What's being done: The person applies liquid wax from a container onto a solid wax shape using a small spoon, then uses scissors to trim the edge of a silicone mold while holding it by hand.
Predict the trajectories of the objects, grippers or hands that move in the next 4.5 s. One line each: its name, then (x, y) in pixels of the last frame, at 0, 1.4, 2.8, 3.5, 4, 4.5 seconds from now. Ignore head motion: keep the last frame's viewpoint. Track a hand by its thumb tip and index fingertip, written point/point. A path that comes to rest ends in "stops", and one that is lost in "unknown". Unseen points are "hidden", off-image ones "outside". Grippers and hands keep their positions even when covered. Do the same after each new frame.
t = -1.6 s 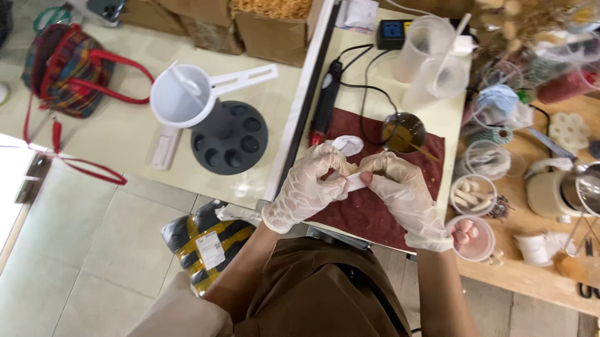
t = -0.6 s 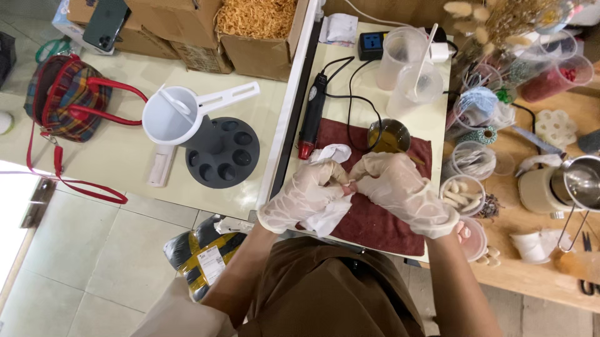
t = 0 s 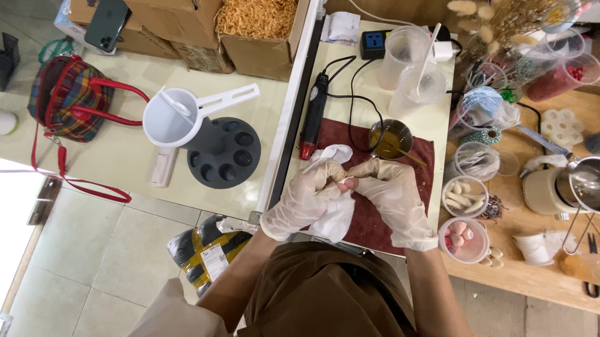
crumpled white tissue: (333, 215) (330, 191) (365, 161) (351, 149) stops
left hand: (337, 187)/(337, 186) (336, 187)/(329, 174) (395, 168)/(400, 136) (541, 262)/(548, 241) outside outside
right hand: (348, 184)/(346, 182) (334, 188)/(333, 187) (486, 262)/(486, 253) (586, 312)/(575, 303) outside outside

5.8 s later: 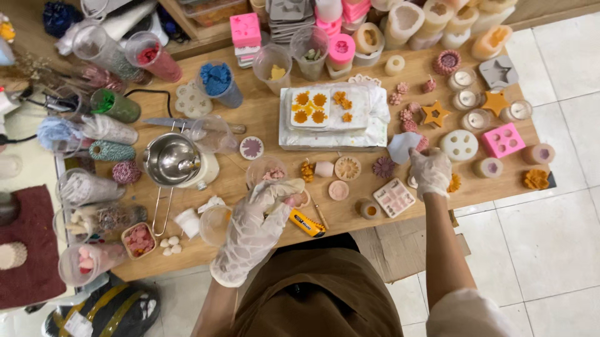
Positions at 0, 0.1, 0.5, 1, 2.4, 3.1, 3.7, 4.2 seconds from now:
round pale blue silicone mold: (404, 147) (408, 148) (365, 173) (239, 217) (280, 205) (350, 205) (408, 134) (402, 155)
left hand: (290, 203)/(295, 193) (285, 209)/(290, 198) (288, 232)/(294, 208) (261, 228)/(262, 196) (277, 192)/(273, 168) (297, 204)/(311, 195) (309, 194)/(308, 181) (327, 214)/(326, 211)
right hand: (414, 151)/(424, 152) (407, 152)/(415, 158) (387, 173)/(378, 165) (267, 220)/(267, 207) (302, 198)/(311, 199) (338, 219)/(357, 182) (407, 143)/(422, 124) (413, 127)/(418, 114)

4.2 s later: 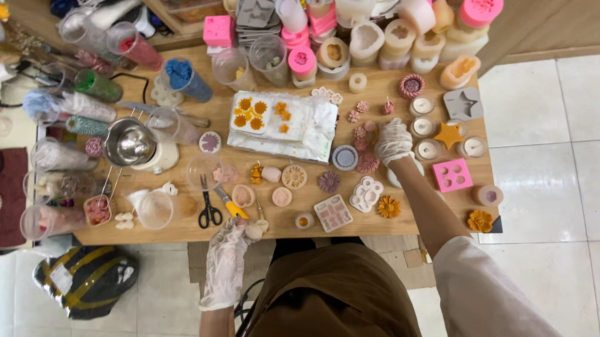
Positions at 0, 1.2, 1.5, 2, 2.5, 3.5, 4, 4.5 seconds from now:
bunch of small orange wax flowers: (282, 110) (282, 110) (281, 120) (274, 128) (240, 201) (174, 244) (110, 212) hidden
small orange wax flower: (283, 128) (283, 128) (283, 128) (283, 128) (272, 143) hidden hidden (92, 196)
left hand: (239, 223)/(243, 219) (234, 221)/(239, 219) (229, 224)/(232, 220) (245, 198)/(265, 196) (243, 187)/(250, 180) (172, 233)/(173, 229) (98, 231)/(117, 212) (131, 215)/(86, 203)
right hand: (379, 138)/(387, 125) (306, 130)/(305, 113) (282, 122)/(286, 113) (279, 133)/(279, 122) (284, 147)/(276, 139) (231, 202)/(222, 201) (187, 209)/(185, 203) (156, 216)/(153, 209)

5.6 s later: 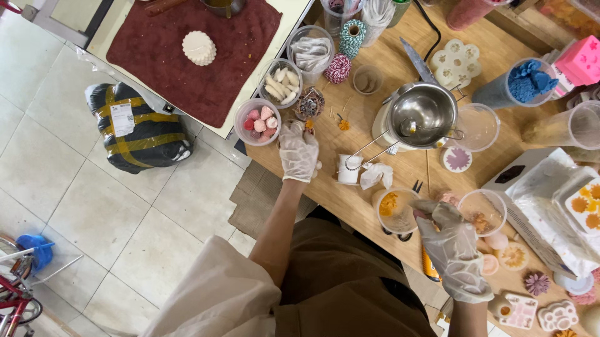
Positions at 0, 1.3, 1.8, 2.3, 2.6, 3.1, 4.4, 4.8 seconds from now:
clear plastic cup with orange wax scraps: (397, 210) (397, 210) (397, 210) (397, 210) (397, 210) (396, 187) (497, 281) (564, 313)
left hand: (307, 133)/(304, 127) (342, 122)/(349, 118) (342, 124)/(337, 119) (377, 194)/(381, 179) (308, 151)/(325, 150) (308, 117)/(305, 122) (498, 275)/(525, 268) (554, 320)/(567, 312)
right hand: (417, 214)/(417, 203) (432, 223)/(431, 212) (432, 212)/(432, 201) (381, 149)/(365, 156) (316, 178)/(313, 160) (371, 181)/(370, 164) (470, 290)/(521, 248) (533, 334)/outside

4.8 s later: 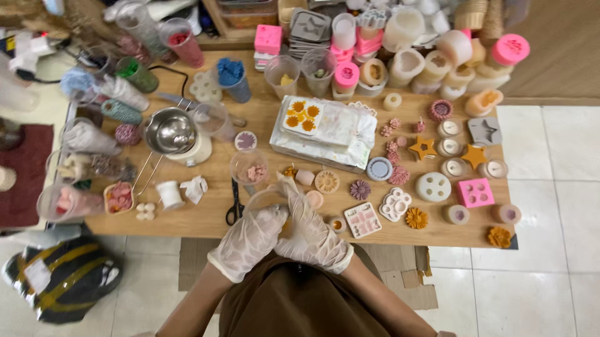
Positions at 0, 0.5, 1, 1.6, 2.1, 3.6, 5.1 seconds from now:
clear plastic cup with orange wax scraps: (272, 212) (343, 209) (365, 205) (433, 109) (424, 96) stops
yellow utility knife: (253, 195) (253, 195) (253, 195) (253, 195) (253, 195) (253, 195) (328, 224)
white square mold with orange sunflowers: (301, 116) (301, 116) (301, 116) (301, 116) (301, 116) (301, 116) (324, 121)
left hand: (280, 220)/(290, 211) (339, 220)/(353, 203) (359, 205)/(366, 193) (290, 194)/(295, 175) (250, 187)/(255, 183) (239, 207)/(241, 205) (313, 145)/(322, 88)
right hand: (270, 239)/(285, 180) (329, 236)/(344, 178) (351, 230)/(366, 170) (414, 117)/(454, 94) (391, 170)/(399, 161) (354, 146)/(366, 117) (341, 248)/(335, 236)

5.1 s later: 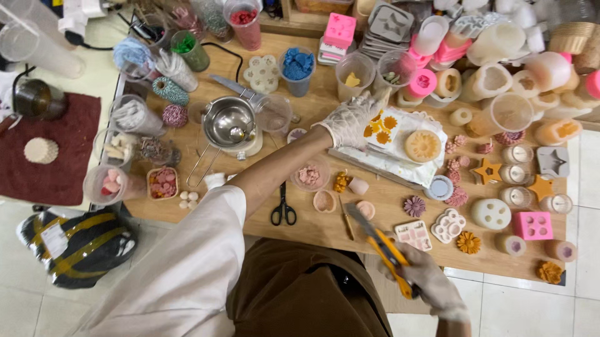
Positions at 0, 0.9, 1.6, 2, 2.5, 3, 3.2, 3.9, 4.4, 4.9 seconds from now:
yellow utility knife: (386, 253) (289, 171) (309, 161) (313, 174) (234, 178) (225, 162) (220, 159) (219, 159) (224, 158) (230, 162)
white square mold with orange sunflowers: (380, 126) (224, 194) (164, 208) (165, 191) (213, 139) (222, 129) (222, 128) (205, 121) (215, 125) (213, 129)
left hand: (364, 152)/(388, 91) (249, 216)/(178, 170) (120, 202)/(168, 168) (119, 189)/(160, 152) (183, 126)/(215, 113) (195, 111)/(221, 109) (195, 115)/(219, 111) (172, 108)/(215, 93) (183, 111)/(220, 102) (184, 109)/(221, 102)
right hand: (387, 270)/(380, 254) (285, 184)/(284, 170) (304, 163)/(304, 156) (320, 162)/(311, 168) (237, 189)/(243, 177) (224, 173)/(233, 160) (219, 170)/(229, 156) (217, 168)/(231, 155) (222, 169)/(237, 156) (227, 172)/(241, 160)

